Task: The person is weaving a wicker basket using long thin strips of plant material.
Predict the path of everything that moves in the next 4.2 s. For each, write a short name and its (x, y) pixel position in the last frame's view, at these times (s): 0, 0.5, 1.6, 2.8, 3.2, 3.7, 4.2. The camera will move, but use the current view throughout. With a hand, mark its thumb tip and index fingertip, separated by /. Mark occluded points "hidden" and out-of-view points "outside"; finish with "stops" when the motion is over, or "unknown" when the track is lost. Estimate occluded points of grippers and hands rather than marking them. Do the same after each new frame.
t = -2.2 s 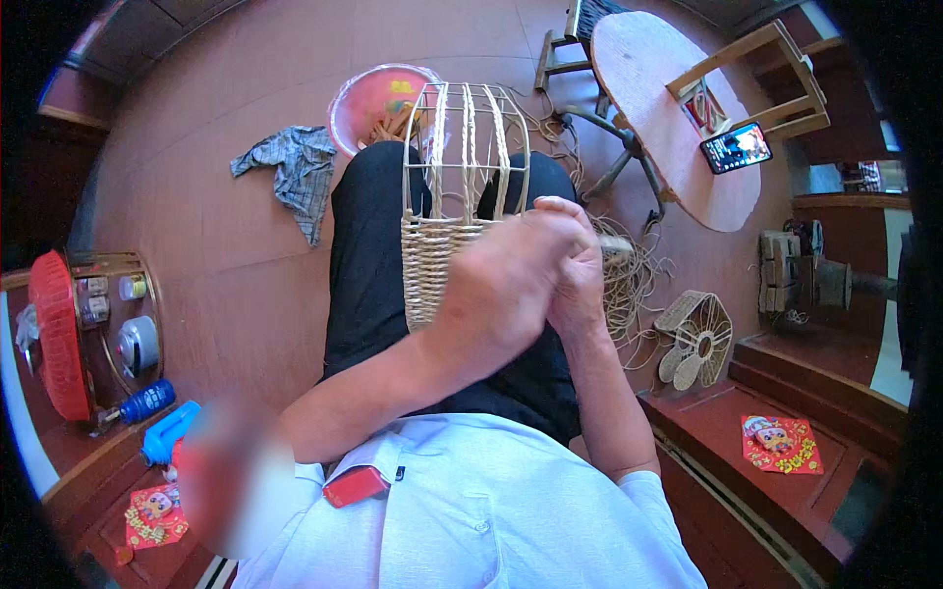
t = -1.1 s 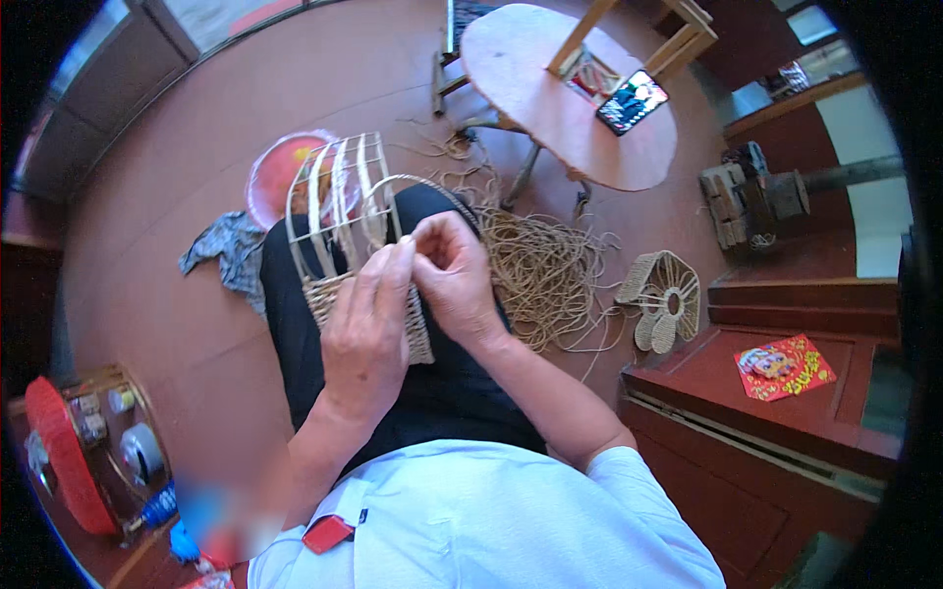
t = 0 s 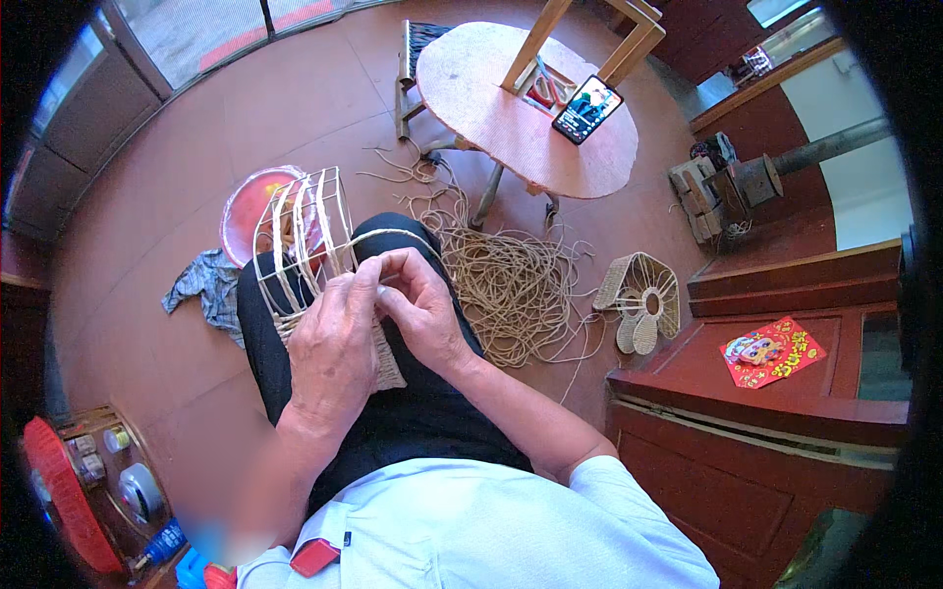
long wicker weaving strand: (380, 231) (386, 236) (498, 259) (453, 254) (367, 244) (369, 192) (368, 238)
left hand: (360, 310)/(373, 256) (355, 298)/(369, 244) (368, 264)/(369, 269) (331, 279)/(331, 277) (319, 262)/(324, 266) (332, 221)/(337, 215) (335, 280)/(316, 218)
right hand: (370, 287)/(372, 272) (377, 293)/(373, 278) (685, 319)/(685, 317) (570, 264)/(565, 244) (384, 315)/(359, 280) (374, 335)/(363, 275) (366, 325)/(357, 277)

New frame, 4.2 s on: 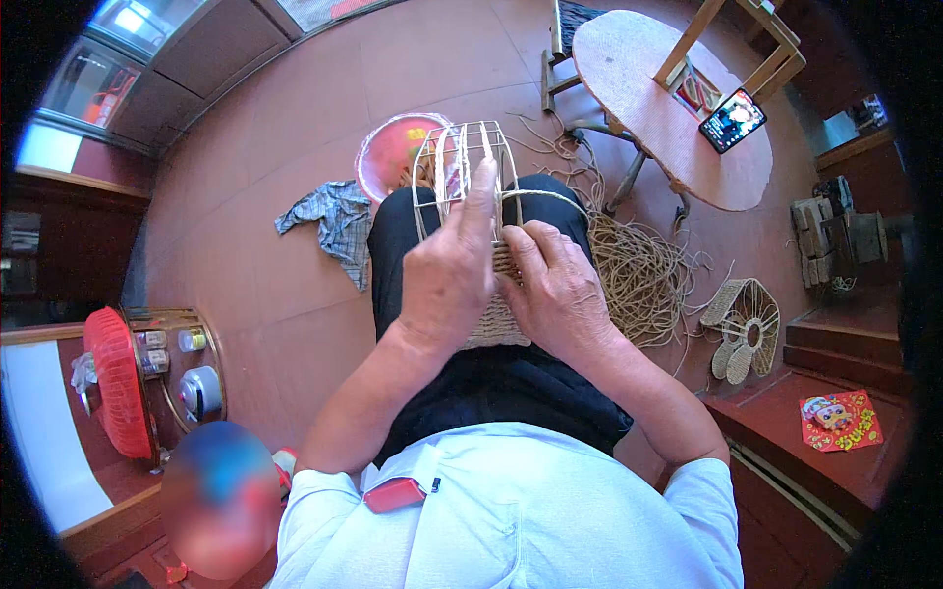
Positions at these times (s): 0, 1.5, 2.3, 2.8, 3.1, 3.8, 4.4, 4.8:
partly woven wicker basket: (470, 236) (472, 240) (478, 238) (470, 233) (470, 233) (473, 243) (466, 233) (489, 226)
long wicker weaving strand: (533, 193) (449, 211) (466, 145) (505, 220) (502, 218) (402, 227) (354, 228) (284, 245)
left hand: (489, 225)/(486, 161) (388, 223)/(389, 192) (431, 215)/(411, 186) (442, 229)/(427, 187) (437, 224)/(433, 186) (391, 245)/(385, 259) (282, 243)/(281, 252) (158, 287)/(157, 299)
right hand: (507, 277)/(511, 228) (488, 280)/(472, 237) (467, 295)/(469, 235) (457, 291)/(462, 239) (458, 291)/(462, 236) (470, 282)/(464, 238) (429, 248)/(449, 258) (439, 251)/(452, 256)

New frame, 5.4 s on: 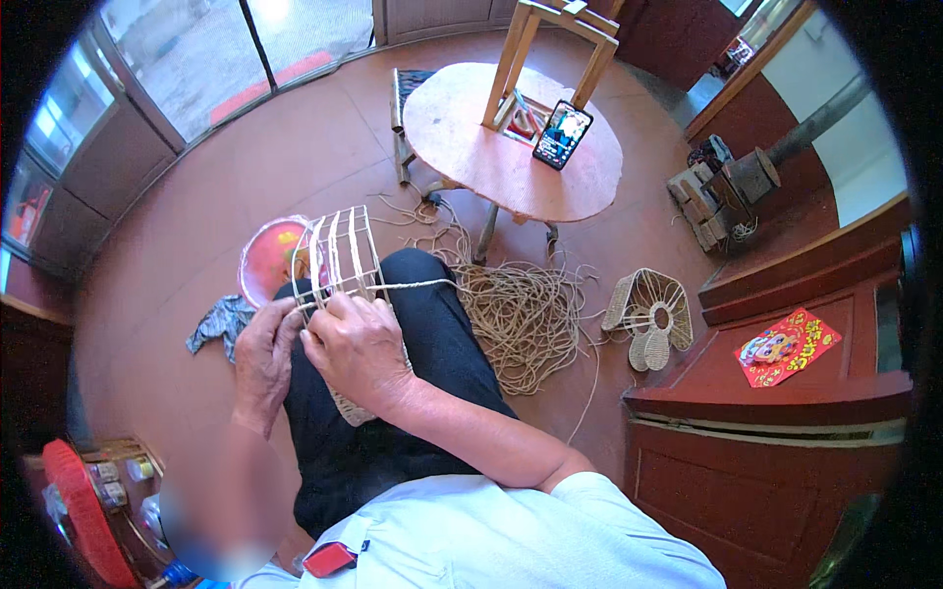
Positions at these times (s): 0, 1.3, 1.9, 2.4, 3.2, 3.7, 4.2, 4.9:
partly woven wicker basket: (348, 309) (335, 318) (341, 315) (340, 321) (337, 321) (335, 323) (343, 321) (334, 329)
long wicker weaving strand: (405, 286) (293, 321) (266, 345) (263, 361) (268, 377) (342, 322) (489, 299) (511, 307)
left hand: (294, 319)/(294, 302) (279, 334)/(283, 332) (313, 353)/(306, 334) (316, 346)/(326, 324) (324, 344)/(322, 322) (319, 332)/(310, 327) (306, 324)/(310, 322) (305, 323)/(312, 319)
right hand: (309, 333)/(325, 334) (307, 340)/(321, 339) (307, 336)/(321, 335) (327, 329)/(317, 315) (322, 327)/(325, 315) (394, 329)/(412, 317) (761, 277)/(764, 291) (793, 308)/(796, 314)

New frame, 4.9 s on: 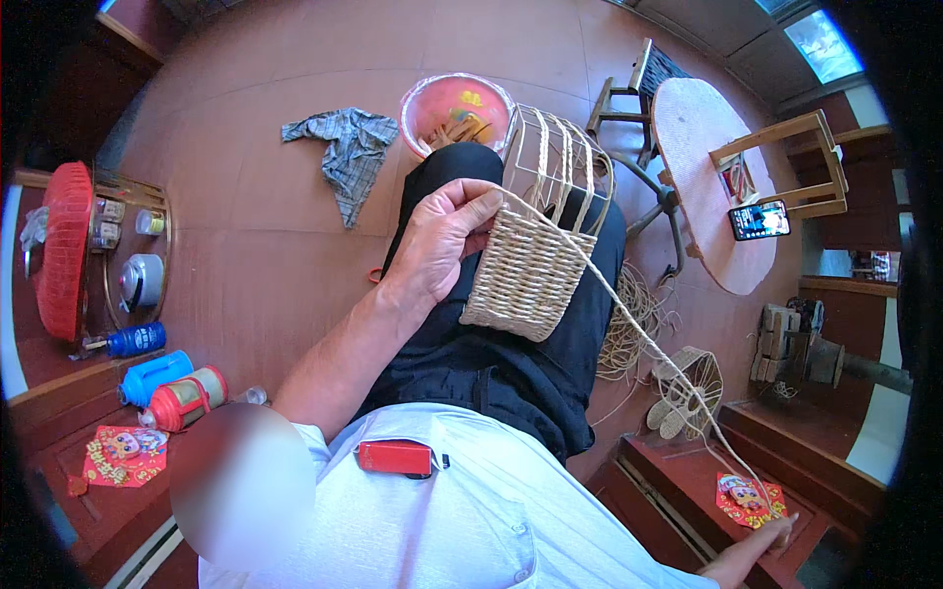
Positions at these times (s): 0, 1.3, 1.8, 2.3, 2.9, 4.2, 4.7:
partly woven wicker basket: (539, 224) (569, 227) (567, 220) (562, 218) (571, 228) stops
long wicker weaving strand: (626, 314) (526, 204) (512, 212) (527, 199) (610, 236) (701, 214) (667, 232)
left hand: (516, 194)/(521, 195) (524, 199)/(539, 208) (518, 211)/(531, 217) (515, 205)/(513, 204) (541, 228)/(565, 216) (567, 221)/(566, 215) (566, 231)/(568, 221)
right hand: (759, 491)/(755, 497) (563, 245)/(569, 215) (535, 212)/(546, 166) (559, 226)/(563, 214) (646, 241)/(648, 232) (789, 254)/(780, 236) (601, 243)/(610, 223)

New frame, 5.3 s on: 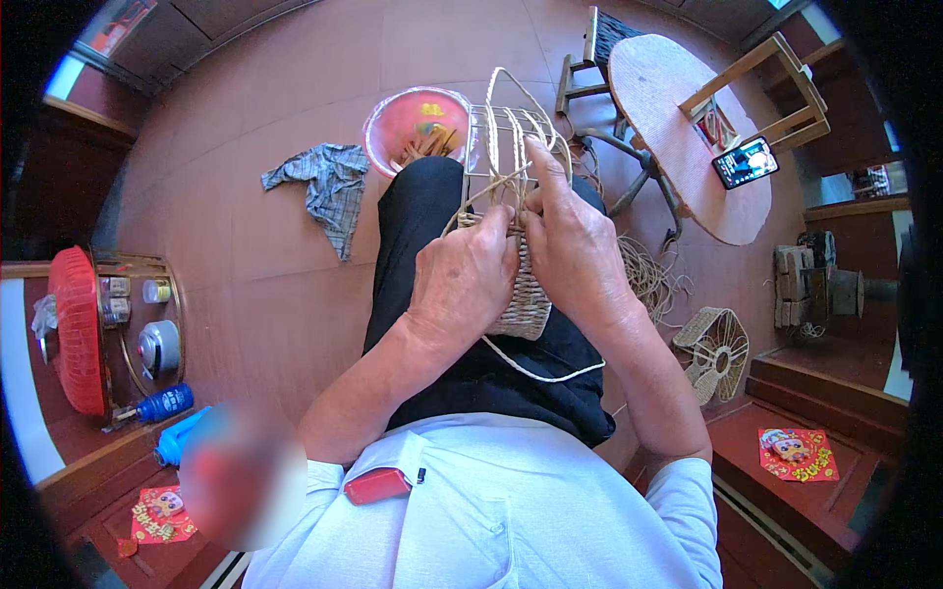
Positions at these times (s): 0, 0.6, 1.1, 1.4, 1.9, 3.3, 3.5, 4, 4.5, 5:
long wicker weaving strand: (504, 133) (590, 196) (567, 145) (566, 156) (563, 155) (619, 226) (626, 226) (598, 224) (652, 271) (708, 307)
left hand: (511, 243)/(504, 219) (525, 255)/(554, 221) (525, 247)/(554, 218) (529, 236)/(553, 219) (526, 235)/(553, 218) (448, 225)/(445, 199) (472, 259)/(460, 218) (334, 215)/(343, 192) (271, 199)/(268, 183) (583, 251)/(589, 240)
right hand: (537, 214)/(538, 142) (627, 217)/(631, 205) (584, 184)/(592, 162) (570, 222)/(574, 196) (563, 213)/(564, 179) (675, 234)/(687, 224) (694, 236)/(694, 238) (740, 257)/(742, 249) (797, 335)/(794, 346) (834, 392)/(828, 399)

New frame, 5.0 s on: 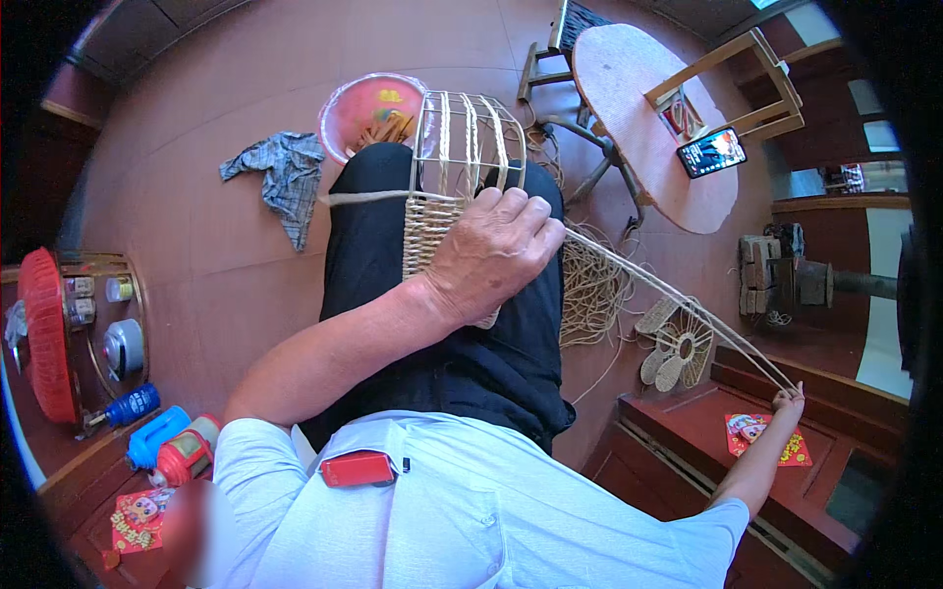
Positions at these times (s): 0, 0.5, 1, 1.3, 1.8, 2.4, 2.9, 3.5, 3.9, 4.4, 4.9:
long wicker weaving strand: (663, 290) (659, 303) (648, 305) (622, 317) (588, 173) (509, 144) (555, 135) (532, 156) (539, 160) (428, 136) (484, 137)
left hand: (535, 238)/(542, 228) (534, 229)/(543, 220) (537, 223)/(548, 212) (529, 223)/(544, 213) (537, 181)/(536, 186) (480, 179)/(489, 180) (510, 166)/(514, 153) (473, 203)/(522, 133) (489, 206)/(490, 136) (380, 118)/(384, 89) (429, 109)/(409, 74)
right hand: (795, 374)/(790, 382) (800, 406)/(792, 411) (793, 438)/(786, 443) (774, 416)/(770, 407) (659, 338)/(661, 330) (514, 205)/(517, 192) (505, 201)/(526, 178) (502, 194)/(512, 157) (503, 204)/(527, 175) (466, 231)/(465, 189) (449, 247)/(464, 193)

